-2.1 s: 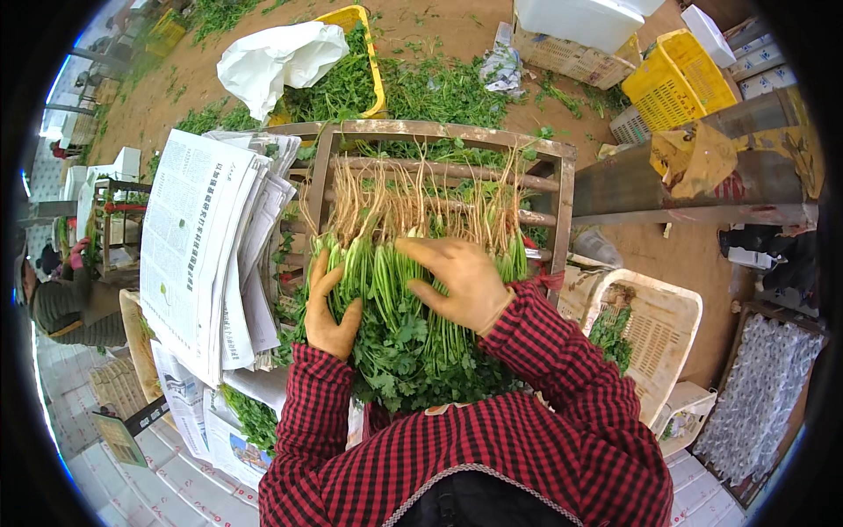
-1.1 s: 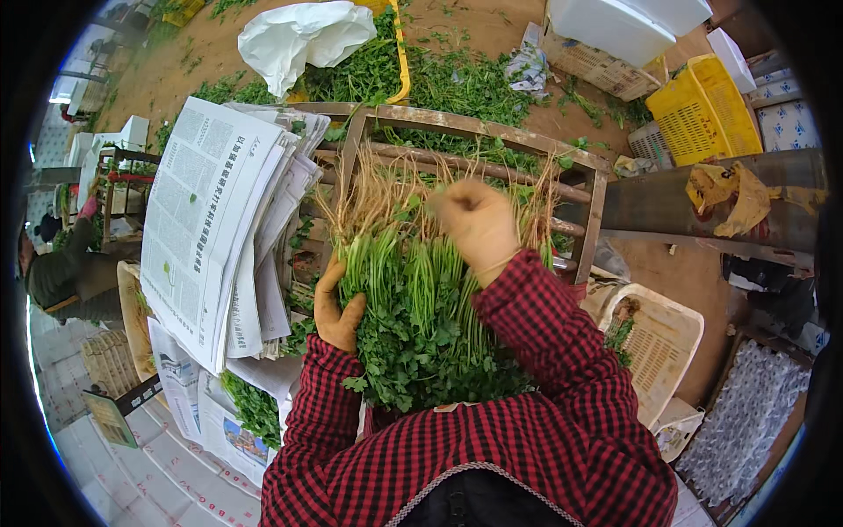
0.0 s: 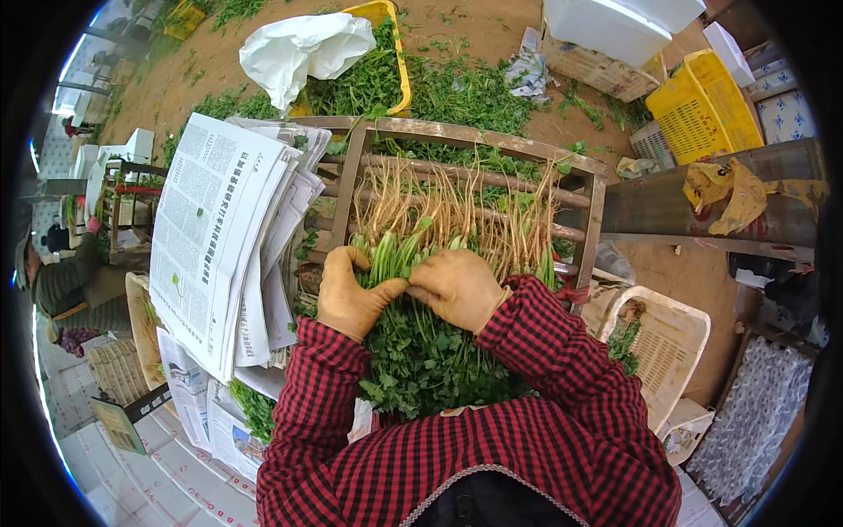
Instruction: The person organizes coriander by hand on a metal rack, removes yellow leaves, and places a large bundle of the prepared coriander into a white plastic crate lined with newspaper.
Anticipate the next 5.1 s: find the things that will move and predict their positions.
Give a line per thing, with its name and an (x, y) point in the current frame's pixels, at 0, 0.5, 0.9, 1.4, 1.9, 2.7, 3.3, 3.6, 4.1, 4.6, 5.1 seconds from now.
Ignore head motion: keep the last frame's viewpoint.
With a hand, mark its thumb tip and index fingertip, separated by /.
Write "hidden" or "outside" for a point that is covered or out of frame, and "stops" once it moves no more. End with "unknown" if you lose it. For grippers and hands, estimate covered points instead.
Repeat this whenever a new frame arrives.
large coriander bundle: (437, 300) (446, 291) (441, 294) (453, 293) (444, 298) (443, 299) (442, 297) (442, 300) (443, 298) (452, 302) (433, 302)
loose coriander sprig: (411, 283) (427, 385) (611, 70) hidden hidden hidden hidden hidden hidden hidden hidden
left hand: (399, 279)/(361, 262) (390, 272)/(354, 255) (395, 272)/(361, 259) (393, 271)/(361, 259) (440, 296)/(406, 256) (437, 288)/(403, 254) (440, 285)/(407, 253) (440, 285)/(407, 253) (437, 285)/(404, 251) (440, 283)/(408, 250) (490, 336)/(494, 293)
right hand: (420, 291)/(419, 285) (463, 408)/(436, 397) (447, 210)/(457, 183) (549, 178)/(560, 155) (480, 254)/(491, 232) (476, 212)/(484, 214) (467, 217)/(483, 201) (471, 224)/(478, 205) (501, 162)/(501, 167) (522, 267)/(547, 230) (496, 304)/(509, 256)

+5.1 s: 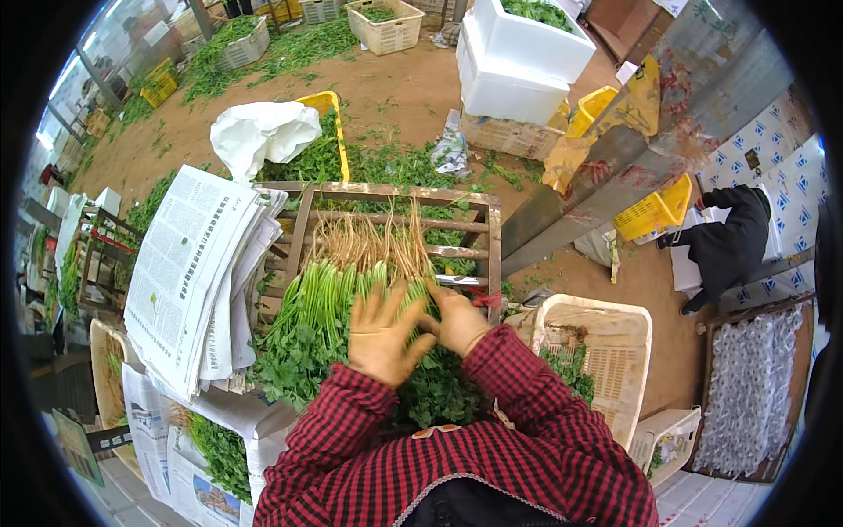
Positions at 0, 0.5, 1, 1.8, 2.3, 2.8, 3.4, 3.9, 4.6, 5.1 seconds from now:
large coriander bundle: (369, 316) (361, 317) (362, 315) (365, 314) (376, 320) (390, 320) (393, 316) (380, 316) (396, 324) (394, 331)
left hand: (419, 337)/(414, 296) (445, 341)/(443, 304) (445, 343)/(442, 306) (446, 342)/(444, 304) (294, 301)/(268, 276) (348, 319)/(306, 289) (346, 319)/(308, 292) (351, 312)/(314, 288) (376, 328)/(327, 302) (383, 329)/(324, 307)
right hand: (422, 316)/(429, 278) (411, 222)/(424, 219) (399, 228)/(411, 223) (473, 215)/(478, 206) (462, 283)/(468, 264) (439, 174)/(449, 161) (464, 193)/(470, 186) (399, 309)/(434, 260) (430, 322)/(454, 269) (340, 294)/(340, 290)

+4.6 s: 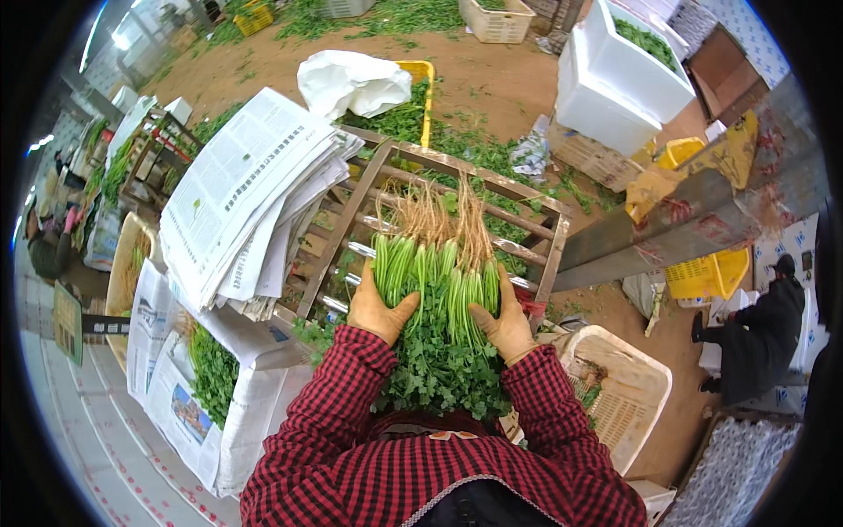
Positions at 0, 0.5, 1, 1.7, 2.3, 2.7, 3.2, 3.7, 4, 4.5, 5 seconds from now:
large coriander bundle: (435, 300) (429, 306) (423, 304) (436, 298) (438, 303) (440, 311) (392, 380) (183, 405) (216, 396) (205, 400) (218, 405)
left hand: (414, 298)/(373, 258) (421, 301)/(369, 261) (424, 305)/(371, 261) (421, 302)/(369, 264) (440, 302)/(400, 264) (439, 292)/(398, 266) (377, 375)/(360, 318) (183, 412)/(176, 403) (210, 397)/(200, 398) (201, 412)/(185, 411) (212, 415)/(190, 415)
right hand: (471, 308)/(509, 265) (390, 253)/(391, 249) (418, 202)/(420, 200) (532, 178)/(555, 151) (447, 311)/(488, 266) (460, 293)/(482, 256) (447, 361)/(479, 313) (184, 410)/(184, 356) (205, 388)/(211, 347) (205, 378)/(206, 342) unknown

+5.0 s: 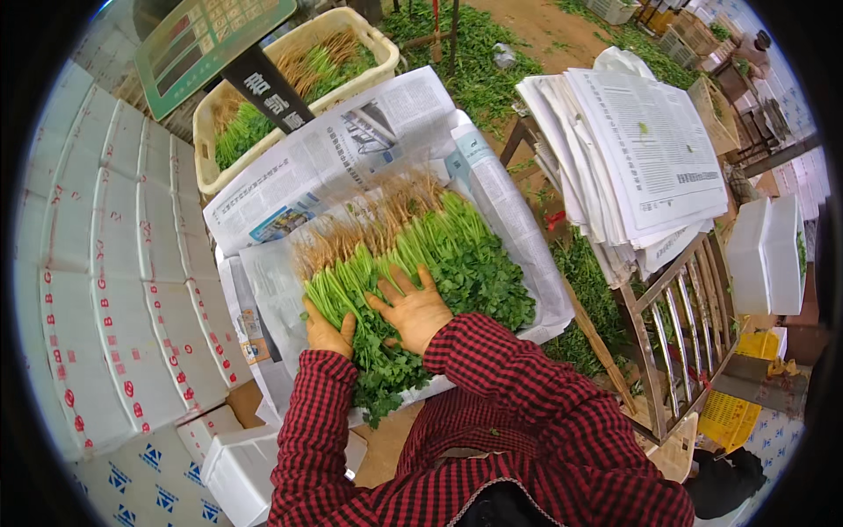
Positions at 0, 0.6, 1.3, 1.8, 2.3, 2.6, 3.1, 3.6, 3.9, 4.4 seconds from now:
large coriander bundle: (369, 310) (382, 293) stops
small coriander bunch: hidden hidden (615, 472) (615, 472) (606, 457) (610, 460) (593, 488) (638, 493) (653, 504) (630, 456)
left hand: (346, 317)/(298, 296) (417, 302)/(421, 265) (500, 288)/(519, 257) (626, 482)/(635, 480) (609, 476)/(613, 481) (609, 476)/(613, 482) (612, 479)/(616, 482) (614, 490)/(623, 497) (621, 499)/(632, 493) (620, 461)/(618, 448)

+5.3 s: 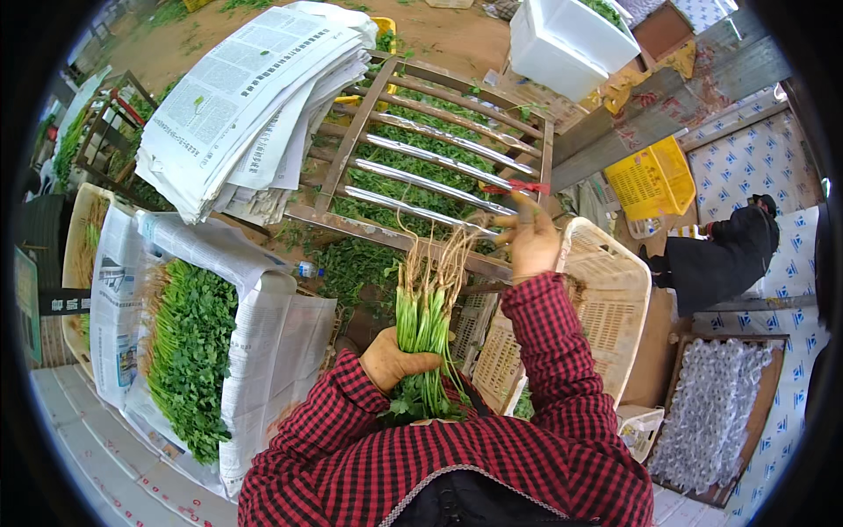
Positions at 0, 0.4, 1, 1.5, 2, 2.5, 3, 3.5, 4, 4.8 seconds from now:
small coriander bunch: (424, 336) (419, 327) (403, 323) (362, 316) (337, 322) (240, 377) (217, 419) (199, 437) hidden hidden
leafy coriander bunch: (572, 356) (572, 356) (572, 356) (572, 356) (572, 356) (572, 356) (572, 356) (572, 356) (572, 356) (552, 364)
left hand: (440, 360)/(446, 332) (439, 344)/(434, 326) (406, 330)/(418, 313) (365, 303)/(382, 288) (358, 333)/(365, 308) (246, 397)/(260, 378) (206, 440)/(192, 413) (161, 411)/(154, 412) (196, 279)/(179, 259) (535, 409)/(536, 403)
right hand: (517, 213)/(511, 203) (413, 296)/(417, 287) (404, 306)/(409, 300) (390, 380)/(384, 376) (334, 268)/(330, 235) (411, 156)/(405, 154) (392, 221)/(386, 212) (406, 280)/(399, 264) (554, 383)/(554, 377) (534, 406)/(563, 397)

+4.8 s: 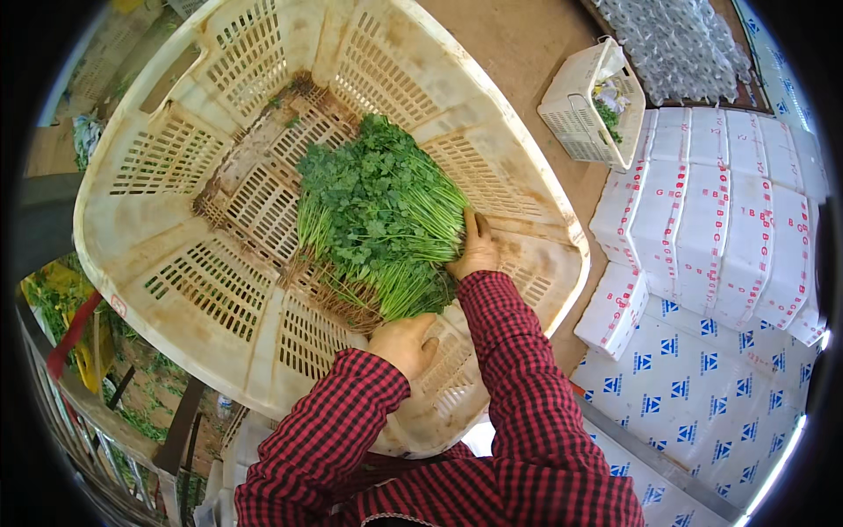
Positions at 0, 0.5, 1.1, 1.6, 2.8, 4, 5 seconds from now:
leafy coriander bunch: (402, 200) (401, 201) (394, 209) (397, 209) (378, 220) (364, 374) (97, 446)
left hand: (432, 342)/(428, 318) (416, 255)/(425, 258) (420, 264)/(378, 277) (419, 268)/(415, 271) (414, 276)/(421, 278) (399, 456)/(404, 445) (150, 478)/(150, 462)
right hand: (450, 265)/(470, 208) (434, 267)/(458, 223) (448, 242)/(474, 223) (415, 278)/(440, 262) (414, 294)/(419, 301) (380, 248)/(383, 238) (116, 423)/(91, 407)

